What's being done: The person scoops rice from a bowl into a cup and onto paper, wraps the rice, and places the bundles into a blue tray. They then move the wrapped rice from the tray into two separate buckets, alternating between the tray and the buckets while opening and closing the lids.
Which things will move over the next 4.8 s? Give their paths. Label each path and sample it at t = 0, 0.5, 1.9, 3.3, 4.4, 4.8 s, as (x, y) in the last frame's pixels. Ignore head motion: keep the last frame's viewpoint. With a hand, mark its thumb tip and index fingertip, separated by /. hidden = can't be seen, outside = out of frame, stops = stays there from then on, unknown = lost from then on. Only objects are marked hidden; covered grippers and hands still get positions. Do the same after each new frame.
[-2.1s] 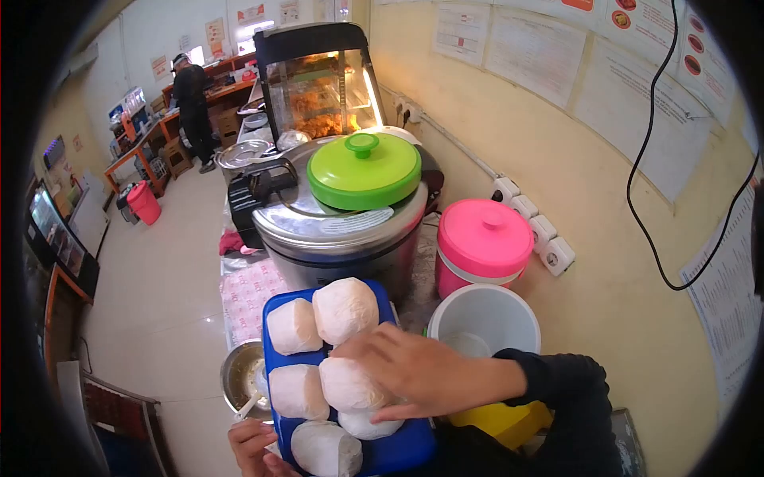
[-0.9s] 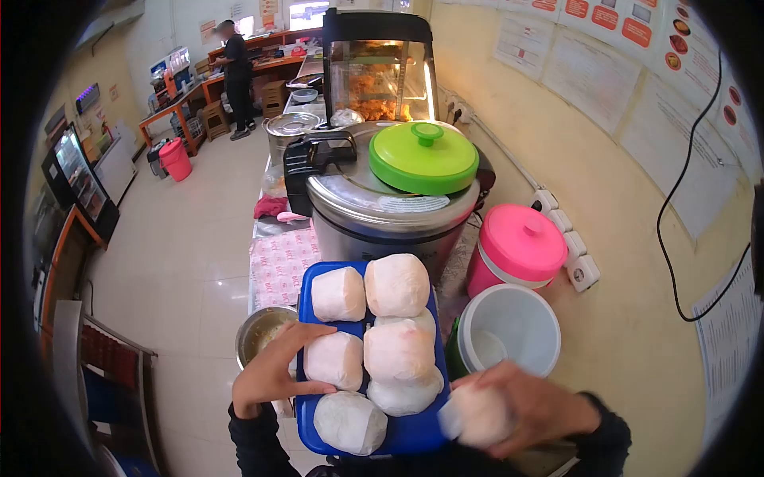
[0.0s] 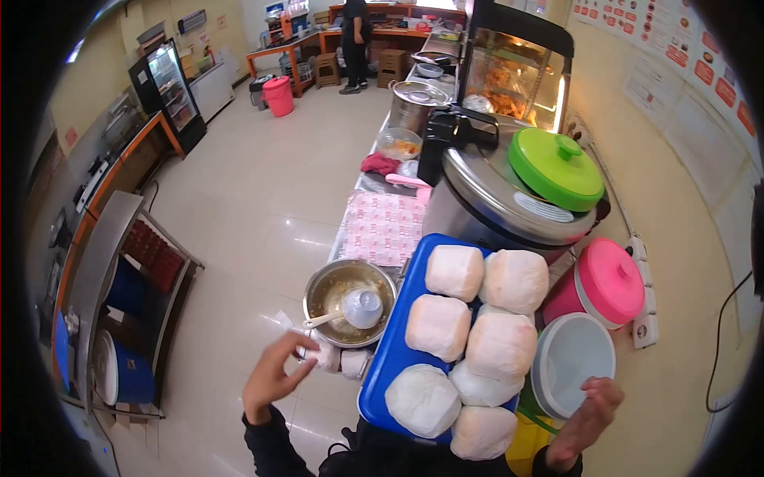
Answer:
pinkish wrapped rice bundle: (437, 327) (437, 327) (437, 327) (437, 327) (426, 291) (608, 337)
pinkish wrapped rice bundle: (323, 355) (325, 361) (529, 362) stops
pinkish wrapped rice bundle: (355, 364) (355, 364) hidden (521, 388) stops
left hand: (313, 373)/(315, 349) (329, 379)/(316, 350) (346, 376)/(340, 357) (323, 314)/(309, 269) (417, 342)/(421, 255) (588, 374)/(645, 291)
right hand: (552, 464)/(596, 395) (573, 408)/(598, 356) (526, 355)/(520, 354) (522, 382)/(523, 392) (608, 347)/(608, 312) (607, 363)/(599, 320)

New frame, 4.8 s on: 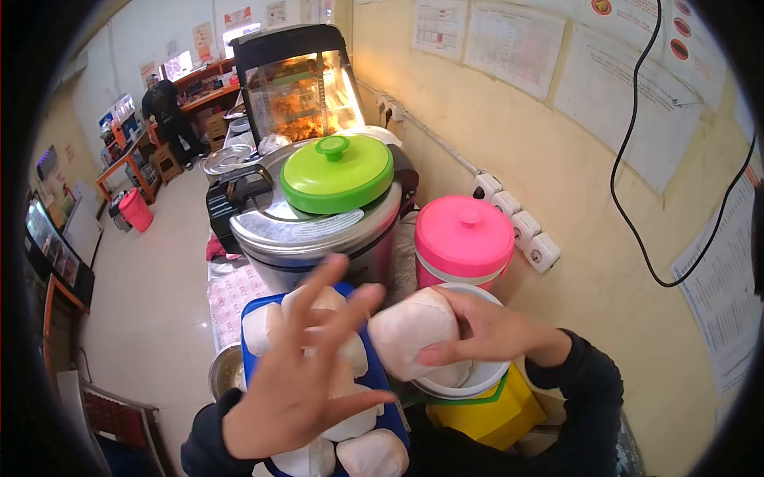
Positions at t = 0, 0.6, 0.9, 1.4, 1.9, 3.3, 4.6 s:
pinkish wrapped rice bundle: (263, 329) (263, 329) (271, 328) (382, 330) (440, 329) hidden hidden
pinkish wrapped rice bundle: (310, 304) (310, 304) (310, 304) (310, 304) (310, 304) (310, 304) (251, 357)
pinkish wrapped rice bundle: (414, 334) (464, 354) stops
pinkish wrapped rice bundle: (322, 381) (322, 381) (322, 381) (322, 381) (322, 381) (324, 383) (270, 388)
left hand: (383, 396)/(364, 298) (274, 378)/(254, 309) (284, 357)/(269, 302) (381, 361)/(407, 276) (281, 372)/(236, 290) (337, 419)/(346, 372) (253, 346)/(251, 319)
right hand: (421, 365)/(408, 314) (464, 353)/(452, 344) (457, 357)/(450, 346) (395, 385)/(370, 283) (436, 328)/(438, 327) (387, 346)/(376, 320) (270, 321)/(248, 281)

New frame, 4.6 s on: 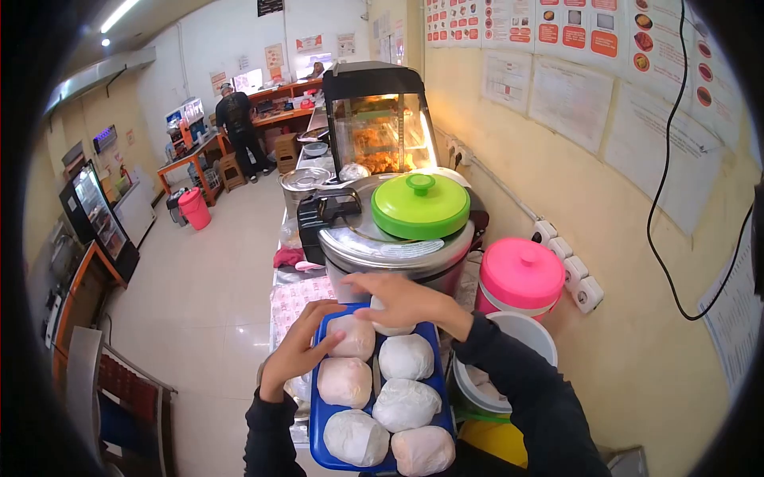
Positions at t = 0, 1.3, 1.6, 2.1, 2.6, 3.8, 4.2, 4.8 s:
pink round lid: (522, 272) (583, 246) (593, 262) (604, 297) (599, 290) (614, 331) (607, 326) (606, 325)
pinkish wrapped rice bundle: (421, 451) (421, 451) (421, 451) (421, 451) (421, 451) (421, 451) (440, 445) (428, 423)
white wrapped rice bundle: (392, 320) (449, 287) (526, 263) (517, 286) (510, 284) hidden hidden hidden
left hand: (339, 336)/(342, 313) (460, 301)/(466, 263) (530, 281)/(537, 250) (526, 298)/(523, 283) (394, 428)/(438, 382) (517, 313)/(521, 291) (441, 455)/(484, 432) (427, 449)/(444, 417)
right hand: (358, 318)/(342, 282) (598, 226)/(591, 220) (611, 244)/(604, 236) (622, 278)/(616, 271) (611, 272)/(606, 263) (632, 315)/(626, 308) (622, 309)/(616, 304) (615, 311)/(609, 306)

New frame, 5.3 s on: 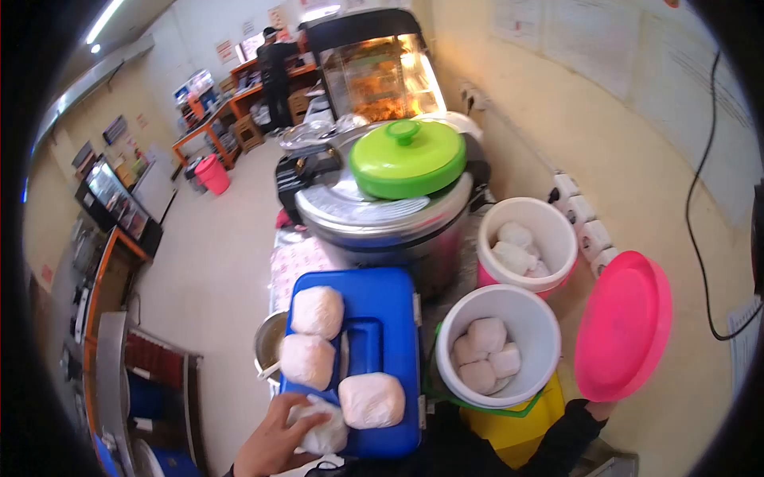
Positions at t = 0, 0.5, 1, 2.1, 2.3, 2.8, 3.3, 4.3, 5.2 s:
green round lid: (407, 156) (407, 156) (407, 156) (407, 156) (407, 156) (407, 156) (407, 156) (492, 203) (620, 379)
pink round lid: (623, 326) (626, 346) (625, 366) (604, 311) (553, 241) (528, 237) stops
pinkish wrapped rice bundle: (307, 360) (307, 360) (307, 360) (307, 360) (307, 360) (307, 360) (311, 376) (309, 381) (516, 343)
pinkish wrapped rice bundle: (371, 399) (371, 399) (371, 399) (500, 373) (491, 374) stops
white wrapped rice bundle: (319, 426) (501, 267) (531, 229) stops
left hand: (324, 462)/(327, 420) (500, 297)/(531, 243) (498, 308)/(501, 286) (487, 392)/(510, 375) (476, 393)/(489, 367) (259, 383)/(260, 354) (330, 406)/(301, 357) (323, 405)/(306, 356) (504, 364)/(524, 323)
right hand: (631, 312)/(625, 302) (634, 334)/(628, 323) (638, 346)/(633, 336) (641, 293)/(639, 281) (551, 223)/(555, 206) (519, 227)/(528, 206) (340, 208)/(331, 193) (495, 160)/(493, 133) (651, 364)/(655, 347)

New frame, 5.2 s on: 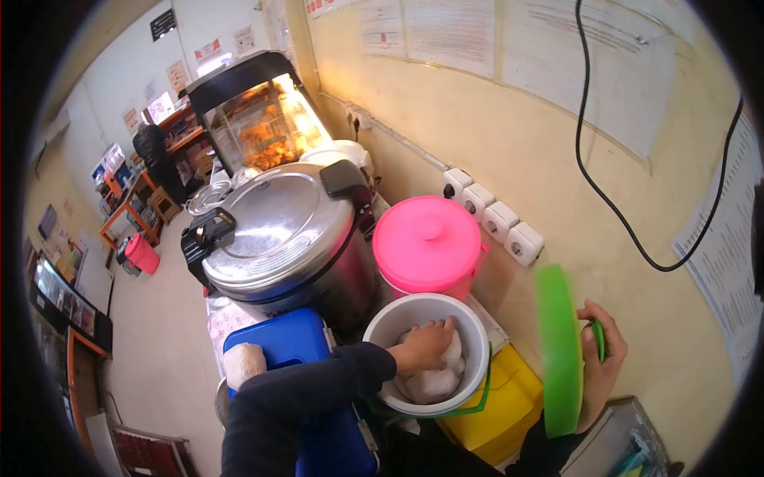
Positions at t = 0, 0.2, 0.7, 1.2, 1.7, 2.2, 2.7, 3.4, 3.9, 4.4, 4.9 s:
green round lid: (561, 349) (552, 359) (578, 341) (557, 362) (500, 358) (418, 348) (421, 352) (425, 353) (425, 353) (423, 352) (292, 386)
pink round lid: (426, 241) (426, 241) (426, 241) (426, 241) (426, 241) (426, 241) (426, 241) (428, 238) (533, 232) (337, 192) (301, 200)
pinkish wrapped rice bundle: (245, 364) (245, 364) (253, 368) (409, 363) (401, 376) stops
left hand: (441, 368)/(446, 324) (443, 363)/(442, 328) (271, 402)/(271, 359) (401, 379)/(427, 349) (401, 364)/(409, 339) (279, 383)/(282, 365) (326, 369)/(332, 347) (385, 392)/(386, 353) (438, 270)/(434, 259) (429, 362)/(449, 332) (297, 400)/(309, 365)
right hand: (584, 328)/(585, 308) (579, 337)/(579, 319) (597, 318)/(594, 301) (580, 342)/(582, 320) (528, 341)/(531, 317) (407, 354)/(384, 320) (403, 360)/(394, 329) (423, 221)/(419, 201) (554, 214)/(552, 196) (319, 181)/(311, 164) (284, 190)/(275, 157)

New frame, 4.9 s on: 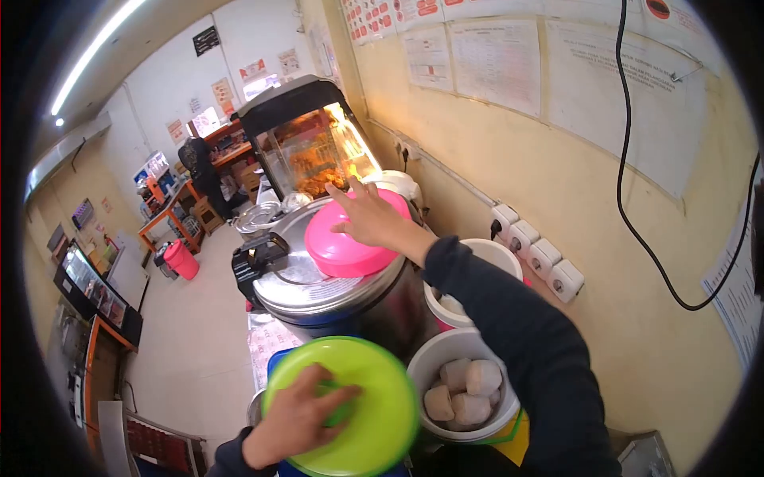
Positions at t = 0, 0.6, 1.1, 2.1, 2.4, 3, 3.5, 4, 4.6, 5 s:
green round lid: (341, 408) (328, 401) (338, 390) stops
white wrapped rice bundle: hidden (452, 275) (477, 381) (480, 404) stops
white wrapped rice bundle: hidden (462, 303) (462, 303) (465, 364) (459, 377) (447, 374) stops
white wrapped rice bundle: hidden hidden (466, 275) (458, 280) (457, 282) (464, 279) (468, 364) (470, 364) (470, 364) (459, 369)
white wrapped rice bundle: hidden hidden hidden (455, 303) (455, 303) (455, 303) (455, 303) (449, 304) (436, 401) (441, 404)
left hand: (344, 421)/(360, 391) (344, 403)/(330, 369) (448, 301)/(450, 288) (456, 378)/(487, 348) (454, 386)/(482, 365) (437, 274)/(437, 267) (373, 224)/(368, 207) (380, 222)/(375, 206) stops
right hand: (341, 224)/(333, 192) (446, 295)/(457, 260) (483, 398)/(464, 361) (461, 294)/(461, 267) (457, 302)/(461, 270) (457, 287)/(471, 275) (468, 364)/(467, 340) (459, 318)/(454, 297) (437, 418)/(441, 392) (468, 385)/(445, 364)

